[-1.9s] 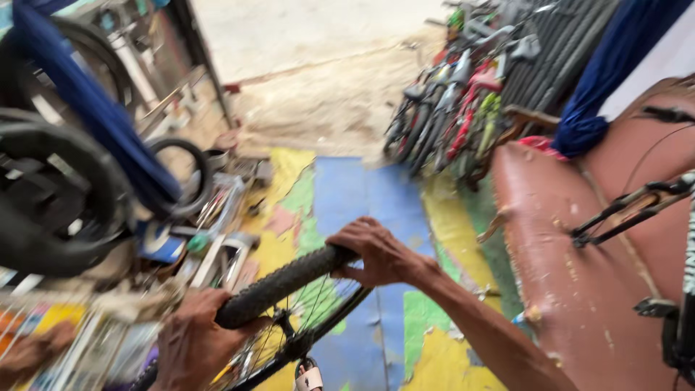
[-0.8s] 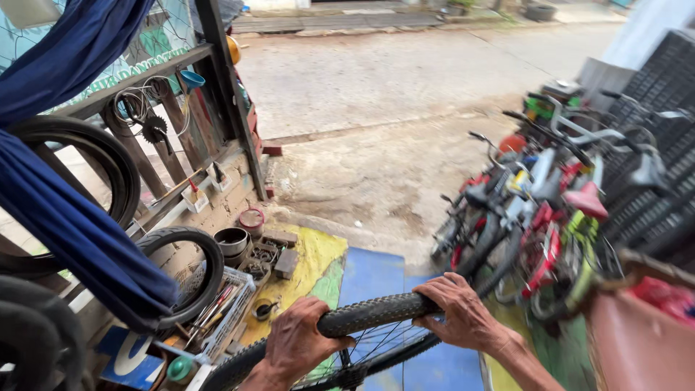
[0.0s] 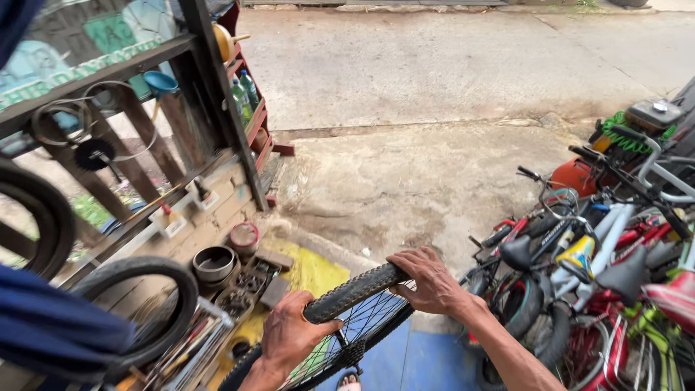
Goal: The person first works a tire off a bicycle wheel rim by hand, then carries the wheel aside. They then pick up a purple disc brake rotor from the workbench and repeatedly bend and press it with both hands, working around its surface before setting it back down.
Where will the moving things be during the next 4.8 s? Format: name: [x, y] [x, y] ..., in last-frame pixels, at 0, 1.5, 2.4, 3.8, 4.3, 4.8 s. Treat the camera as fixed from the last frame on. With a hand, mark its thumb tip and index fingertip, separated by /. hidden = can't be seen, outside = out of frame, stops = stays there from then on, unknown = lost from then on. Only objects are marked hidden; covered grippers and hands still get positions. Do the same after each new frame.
black bicycle wheel with sprocket hub: [331, 335] [270, 245] [261, 226] [253, 231] stops
left hand: [340, 324]/[315, 312] [264, 231]/[245, 238] [262, 225]/[249, 230] [241, 231]/[226, 220] [242, 232]/[228, 225] [226, 250]/[212, 253]
right hand: [393, 290]/[389, 257] [366, 225]/[365, 215] [356, 223]/[356, 217] [361, 246]/[365, 243] [359, 244]/[362, 241] [363, 253]/[365, 250]

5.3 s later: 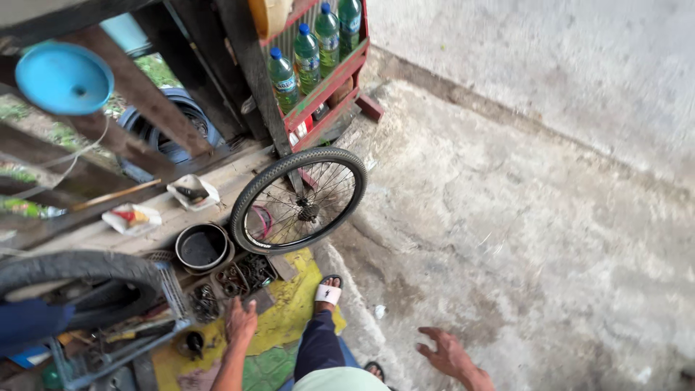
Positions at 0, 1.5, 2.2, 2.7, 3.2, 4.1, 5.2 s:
left hand: [259, 286]/[233, 279] outside outside outside outside outside outside
right hand: [411, 340]/[414, 321] outside outside outside outside outside unknown

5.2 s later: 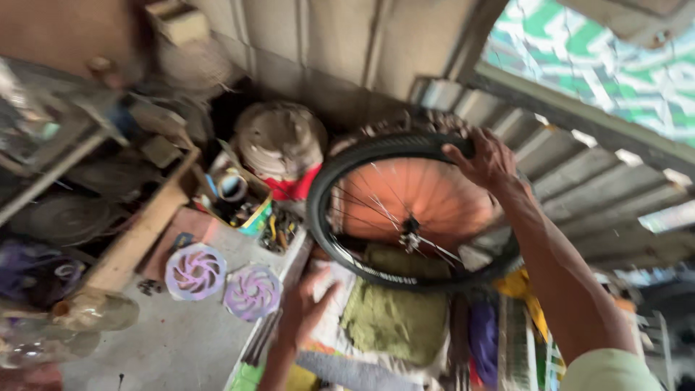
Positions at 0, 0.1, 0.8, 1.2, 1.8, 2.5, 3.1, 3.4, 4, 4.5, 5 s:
black Atlantis bicycle front wheel: [413, 215] [413, 217] [422, 258] [421, 269] [436, 290] outside outside outside outside outside outside
left hand: [344, 278]/[331, 258] [349, 268]/[334, 247] [392, 260]/[368, 208] [385, 267]/[364, 230] [431, 274]/[404, 218] outside outside outside outside outside outside
right hand: [435, 142]/[460, 130] [436, 151]/[462, 138] [457, 260]/[481, 236] [453, 287]/[477, 253] [539, 333]/[581, 312] outside outside unknown

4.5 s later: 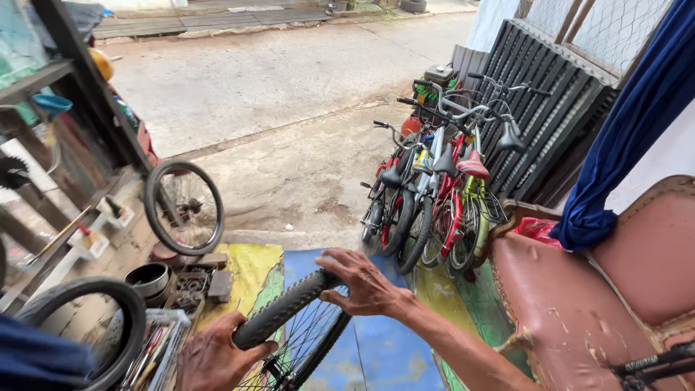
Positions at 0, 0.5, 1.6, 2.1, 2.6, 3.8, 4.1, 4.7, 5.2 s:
black Atlantis bicycle front wheel: [282, 348] [283, 256] [304, 152] [293, 127] [265, 112] [203, 48] [181, 27] [165, 51] [156, 42]
left hand: [273, 350]/[246, 336] [283, 247]/[263, 245] [306, 149]/[295, 146] [300, 118]/[294, 115] [281, 96]/[273, 94] [198, 28]/[187, 33] [181, 17]/[168, 17] [135, 9]/[114, 0] [132, 2]/outside
right hand: [323, 298]/[318, 261] [316, 228]/[316, 202] [316, 144]/[315, 133] [309, 118]/[303, 106] [287, 98]/[279, 89] unknown

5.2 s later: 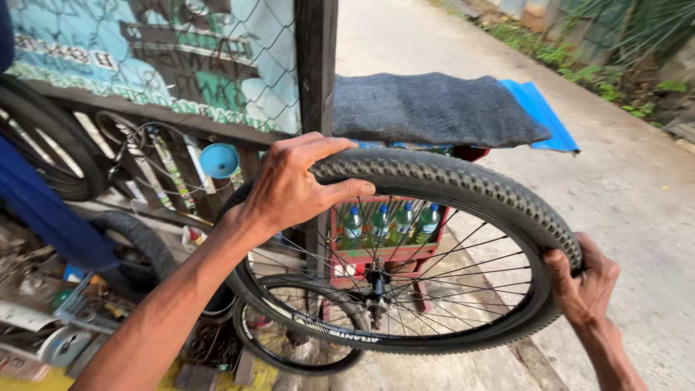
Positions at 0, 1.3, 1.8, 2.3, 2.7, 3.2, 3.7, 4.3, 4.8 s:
black Atlantis bicycle front wheel: [391, 261] [441, 156] [544, 99] [523, 103] [497, 89] [476, 87] [475, 94] [479, 94] [491, 90]
right hand: [552, 250]/[561, 248] [533, 287]/[488, 267] outside [687, 87]/[671, 87] [631, 52]/[619, 60] [581, 54]/[571, 68] [579, 59]/[570, 68] [606, 48]/[582, 69] [634, 47]/[606, 76]

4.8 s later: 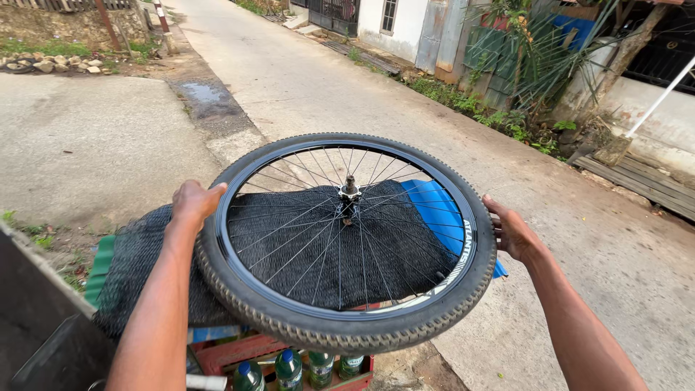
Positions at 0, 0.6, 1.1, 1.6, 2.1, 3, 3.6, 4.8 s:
black Atlantis bicycle front wheel: [345, 234] [344, 257] [344, 257] [344, 257] hidden hidden hidden hidden
left hand: [238, 177]/[203, 182] [289, 266]/[264, 238] outside outside unknown
right hand: [476, 182]/[463, 200] [533, 268]/[512, 265] [499, 373]/[490, 380] outside unknown

